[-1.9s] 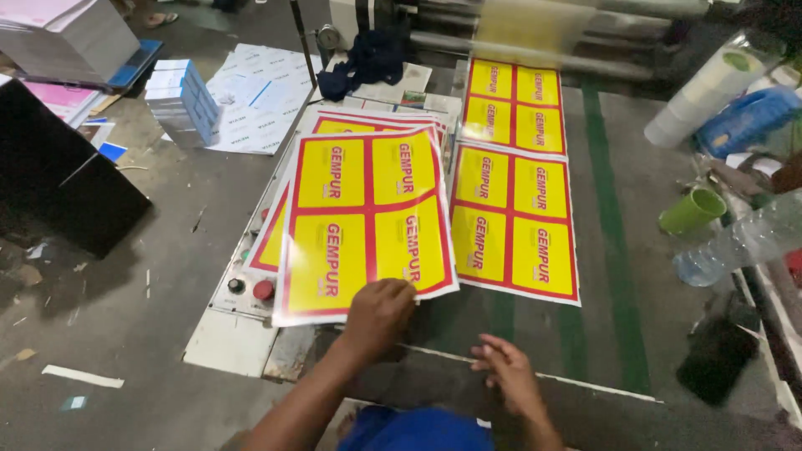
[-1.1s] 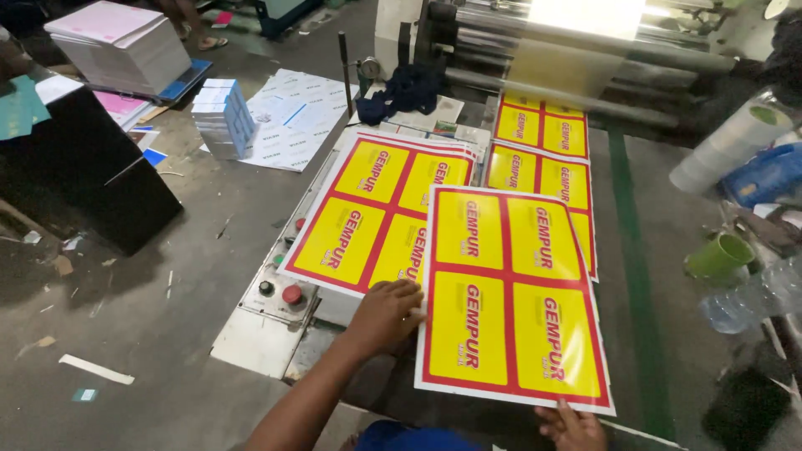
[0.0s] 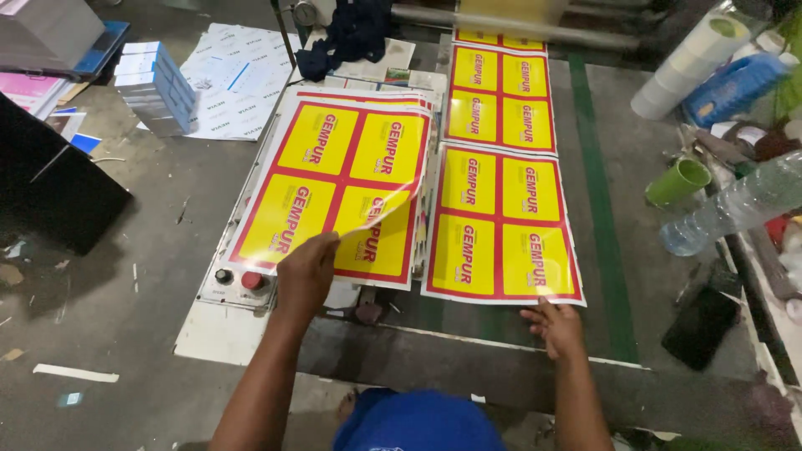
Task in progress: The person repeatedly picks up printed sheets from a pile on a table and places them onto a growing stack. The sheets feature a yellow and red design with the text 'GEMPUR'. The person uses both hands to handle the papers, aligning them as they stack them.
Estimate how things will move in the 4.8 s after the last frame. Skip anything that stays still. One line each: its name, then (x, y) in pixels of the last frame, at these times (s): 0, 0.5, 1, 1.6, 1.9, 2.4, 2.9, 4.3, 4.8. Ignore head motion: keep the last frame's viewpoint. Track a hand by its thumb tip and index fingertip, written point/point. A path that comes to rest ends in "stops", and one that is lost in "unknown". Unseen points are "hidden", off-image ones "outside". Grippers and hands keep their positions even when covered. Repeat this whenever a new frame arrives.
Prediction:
yellow and red GEMPUR sheet: (500, 223) (507, 99) (507, 99) (507, 99) (507, 99) (507, 99) (507, 99) (507, 99) hidden
yellow and red GEMPUR sheet: (341, 182) (358, 202) (433, 239) (510, 255) (502, 239) (476, 76) stops
yellow and red GEMPUR sheet: hidden (325, 108) (325, 108) (340, 177) (339, 180) (342, 189) (385, 223) (481, 239) (486, 48)
yellow and red GEMPUR sheet: hidden hidden hidden hidden hidden hidden (332, 122) (335, 164) (330, 168)
left hand: (335, 245)/(332, 237) (417, 302)/(417, 284) (398, 296)/(388, 269) (349, 257)/(346, 245) (350, 255)/(346, 247) (356, 265)/(353, 255) (448, 330)/(443, 306) (355, 263)/(356, 256) (333, 232)/(331, 224)
right hand: (543, 300)/(539, 299) (466, 316)/(460, 303) (533, 321)/(531, 315) (566, 363)/(567, 355) (551, 338)/(551, 332) (535, 339)/(530, 331) (457, 311)/(446, 307) (549, 342)/(545, 339) (552, 310)/(548, 307)

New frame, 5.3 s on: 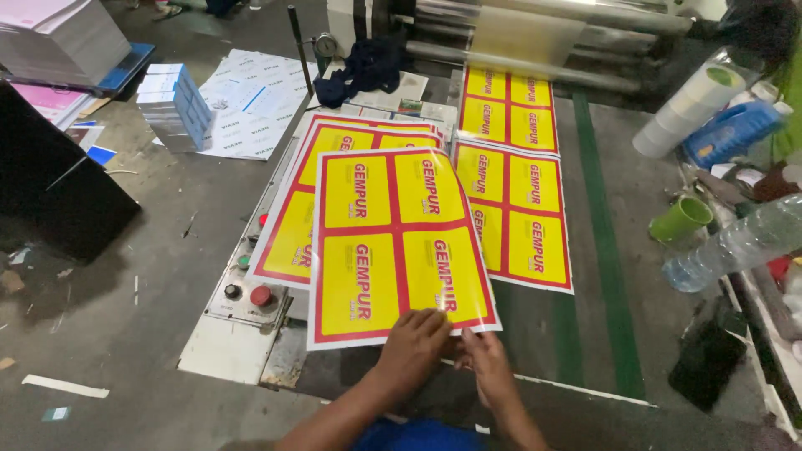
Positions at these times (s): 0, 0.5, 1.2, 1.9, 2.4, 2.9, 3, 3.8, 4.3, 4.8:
yellow and red GEMPUR sheet: (397, 236) (482, 284) (514, 281) (517, 232) (526, 90) stops
yellow and red GEMPUR sheet: (332, 148) (332, 148) (365, 198) (363, 202) (393, 248) (458, 273) (474, 270) (528, 281) (529, 132) (529, 132)
yellow and red GEMPUR sheet: hidden hidden hidden hidden (355, 183) (355, 183) (355, 183) (390, 194) (354, 200) (395, 237)
left hand: (440, 342)/(445, 320) (392, 316)/(383, 284) (369, 278)/(365, 271) (363, 278)/(360, 270) (446, 353)/(439, 331) (355, 265)/(330, 235) (371, 270)/(351, 237) (368, 287)/(371, 277) (367, 270)/(366, 266) (441, 346)/(446, 322)
right hand: (468, 334)/(461, 324) (565, 386)/(563, 378) (565, 390)/(561, 385) (553, 321)/(546, 318) (463, 356)/(452, 345) (532, 373)/(526, 364) (543, 381)/(537, 372) (555, 384)/(552, 381) (557, 321)/(549, 321) (461, 341)/(450, 332)

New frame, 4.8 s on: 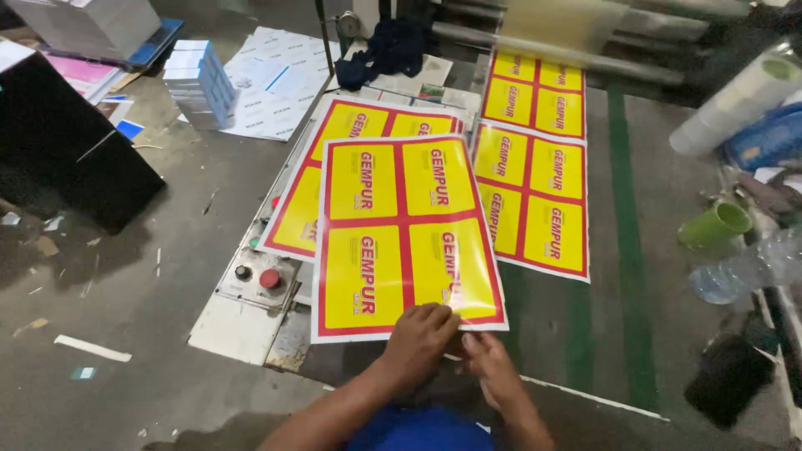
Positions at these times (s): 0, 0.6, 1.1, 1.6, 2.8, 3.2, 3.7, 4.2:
yellow and red GEMPUR sheet: (403, 228) (516, 269) (531, 287) (527, 237) (543, 99) stops
yellow and red GEMPUR sheet: (345, 132) (345, 132) (345, 132) (379, 173) (530, 294) (526, 294) (506, 77) (506, 77)
yellow and red GEMPUR sheet: hidden hidden hidden hidden (371, 179) (375, 175) (374, 190) (418, 240)
left hand: (449, 339)/(456, 316) (394, 284)/(390, 253) (375, 262)/(376, 258) (371, 257)/(370, 254) (388, 281)/(385, 263) (386, 257)/(384, 249) (388, 272)/(385, 264) (473, 358)/(471, 340)
right hand: (471, 336)/(460, 325) (571, 378)/(576, 369) (572, 394)/(568, 393) (562, 328)/(556, 325) (592, 397)/(591, 391) (568, 398)/(568, 391) (559, 354)/(555, 350) (491, 339)/(485, 331)

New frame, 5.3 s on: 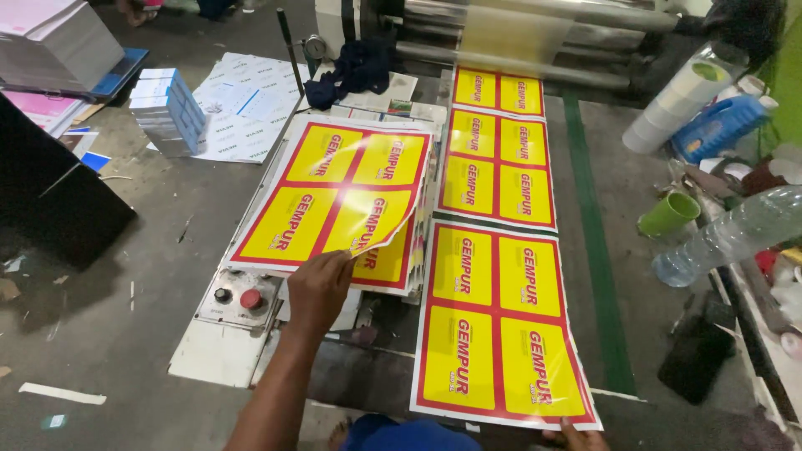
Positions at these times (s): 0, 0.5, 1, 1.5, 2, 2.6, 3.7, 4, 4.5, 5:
yellow and red GEMPUR sheet: (497, 313) (497, 270) (494, 85) stops
yellow and red GEMPUR sheet: (341, 188) (353, 208) (357, 233) (376, 261) (488, 279) (490, 288) (490, 86) stops
yellow and red GEMPUR sheet: hidden hidden (303, 153) (303, 153) (303, 153) (344, 202) (387, 228) (420, 237) (498, 289) (491, 260)
yellow and red GEMPUR sheet: hidden hidden hidden hidden hidden hidden (327, 148) (327, 148) (327, 148) (354, 185)
left hand: (354, 262)/(350, 256) (356, 264)/(350, 259) (412, 326)/(412, 312) (377, 327)/(378, 310) (355, 294)/(356, 270) (342, 280)/(337, 277) (436, 346)/(434, 329) (393, 304)/(391, 288) (350, 283)/(351, 272) (351, 273)/(349, 266)
right hand: (566, 416)/(569, 407) (551, 355)/(550, 350) (494, 353)/(489, 343) (494, 357)/(492, 348) (559, 401)/(560, 394) (553, 395)/(551, 388) (451, 330)/(445, 323) (502, 342)/(498, 335) (567, 400)/(566, 392) (549, 375)/(549, 369)

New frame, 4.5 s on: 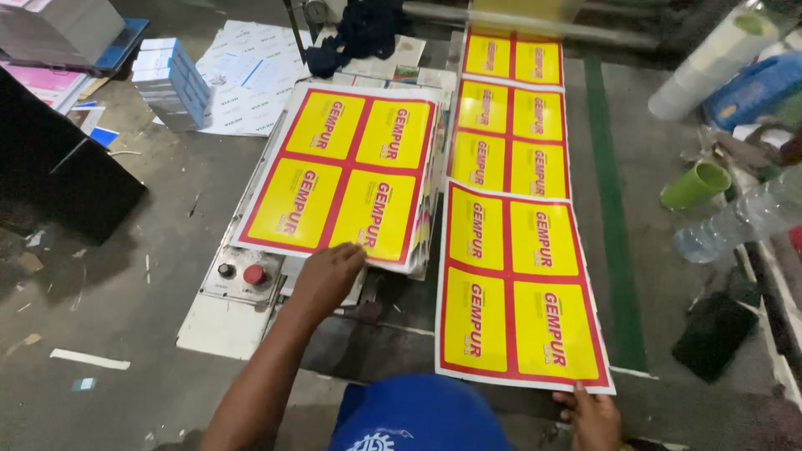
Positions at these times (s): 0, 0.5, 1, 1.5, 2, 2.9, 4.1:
yellow and red GEMPUR sheet: (511, 279) (506, 255) (499, 198) stops
yellow and red GEMPUR sheet: (346, 168) (353, 172) (367, 200) (415, 233) (512, 274) (508, 241) (506, 62)
yellow and red GEMPUR sheet: hidden hidden (319, 117) (319, 117) (319, 117) (379, 167) (491, 256)
left hand: (358, 264)/(359, 253) (358, 256)/(357, 248) (403, 294)/(402, 284) (433, 303)/(431, 284) (362, 271)/(363, 257) (374, 257)/(369, 251) (373, 269)/(367, 242)
right hand: (577, 382)/(576, 374) (560, 357)/(560, 351) (524, 340)/(522, 328) (499, 318)/(495, 312) (575, 374)/(572, 371) (552, 333)/(549, 330) (567, 360)/(567, 354)

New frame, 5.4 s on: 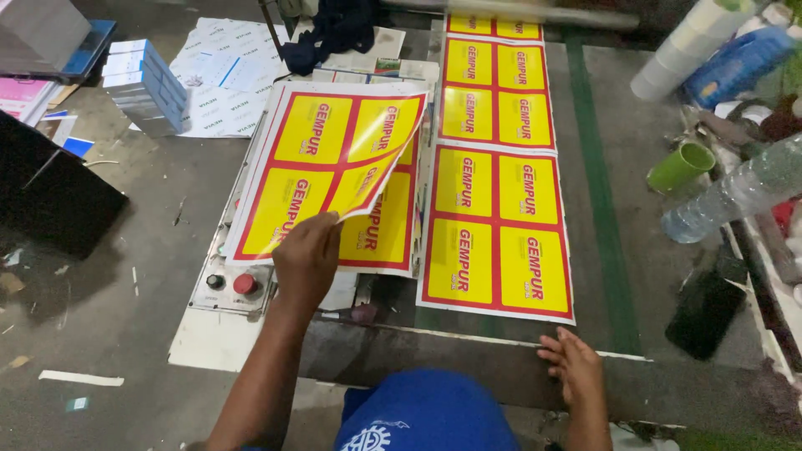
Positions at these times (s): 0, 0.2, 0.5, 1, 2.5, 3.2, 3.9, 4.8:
yellow and red GEMPUR sheet: (336, 169) (350, 184) (397, 220) (496, 252) (494, 144) stops
yellow and red GEMPUR sheet: hidden hidden (300, 179) (344, 191) (354, 195) (463, 227) (509, 278) (498, 216)
yellow and red GEMPUR sheet: hidden hidden hidden (311, 105) (311, 105) (311, 105) (335, 171) (332, 169)
left hand: (342, 227)/(337, 223) (399, 272)/(398, 262) (466, 330)/(462, 308) (384, 296)/(381, 262) (386, 275)/(387, 263) (391, 271)/(381, 244) (358, 246)/(346, 245) (345, 236)/(342, 231)
right hand: (564, 334)/(558, 331) (530, 329)/(524, 320) (479, 308)/(470, 301) (566, 348)/(564, 343) (538, 334)/(532, 326) (535, 334)/(532, 329) (572, 382)/(571, 375) (563, 306)/(555, 310)

